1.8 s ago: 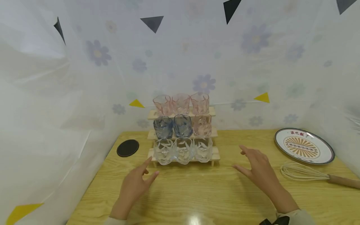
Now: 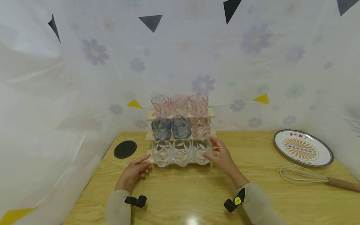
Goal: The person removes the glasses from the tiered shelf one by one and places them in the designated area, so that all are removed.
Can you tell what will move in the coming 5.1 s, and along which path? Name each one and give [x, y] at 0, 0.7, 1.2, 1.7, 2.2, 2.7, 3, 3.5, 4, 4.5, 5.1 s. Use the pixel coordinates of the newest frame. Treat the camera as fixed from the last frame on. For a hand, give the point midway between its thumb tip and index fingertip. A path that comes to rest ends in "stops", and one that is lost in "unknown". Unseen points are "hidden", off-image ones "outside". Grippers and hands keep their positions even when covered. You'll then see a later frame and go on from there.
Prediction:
clear textured glass: [201, 151] [201, 152] [208, 152] [221, 151] [230, 146] [227, 137] [225, 135] [224, 132] stops
right hand: [207, 145] [205, 145] [211, 148] [225, 145] [234, 139] [232, 131] [229, 129] [228, 127] [228, 127] [232, 128] [236, 133]

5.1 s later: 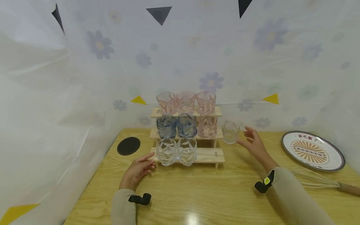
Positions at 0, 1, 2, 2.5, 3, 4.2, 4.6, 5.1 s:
clear textured glass: [187, 152] [187, 152] [187, 152] [187, 151] [188, 153] [216, 156] [231, 152] [247, 143]
right hand: [243, 133] [213, 154] [193, 146] [190, 145] [192, 146] [220, 150] [237, 145] [255, 136]

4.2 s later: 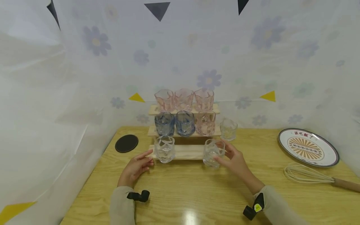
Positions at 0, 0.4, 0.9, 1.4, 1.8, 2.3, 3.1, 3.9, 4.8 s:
clear textured glass: [214, 153] [229, 149] [245, 140] [249, 134] [248, 129] stops
right hand: [219, 147] [235, 142] [252, 133] [256, 129] [255, 124] [252, 124] [251, 125] [255, 126] [245, 137]

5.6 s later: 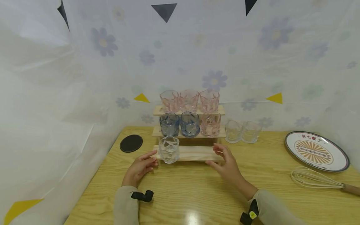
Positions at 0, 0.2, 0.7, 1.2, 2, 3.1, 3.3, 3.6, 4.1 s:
clear textured glass: [169, 150] [169, 150] [169, 150] [169, 150] [169, 150] [182, 155] [190, 156] [203, 156] [229, 153]
right hand: [212, 154] [202, 153] [185, 150] [174, 147] [173, 144] [187, 150] [194, 151] [208, 151] [235, 148]

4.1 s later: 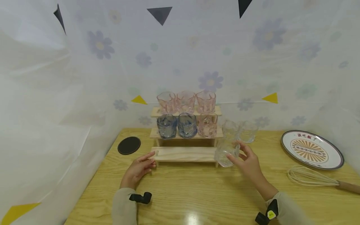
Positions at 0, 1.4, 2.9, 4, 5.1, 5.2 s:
clear textured glass: [227, 153] [271, 136] [265, 134] stops
right hand: [232, 148] [276, 134] [273, 130] [270, 124] [220, 121] [217, 120]

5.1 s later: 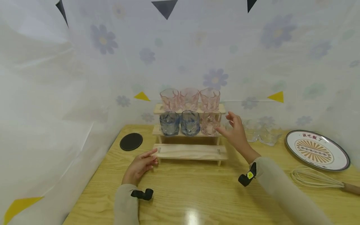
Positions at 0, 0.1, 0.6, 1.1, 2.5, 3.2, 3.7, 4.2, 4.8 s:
pink textured glass: [210, 124] [210, 124] [211, 124] [211, 124] [236, 132] [239, 143] [237, 144] stops
right hand: [224, 119] [221, 119] [215, 116] [214, 116] [244, 126] [243, 138] stops

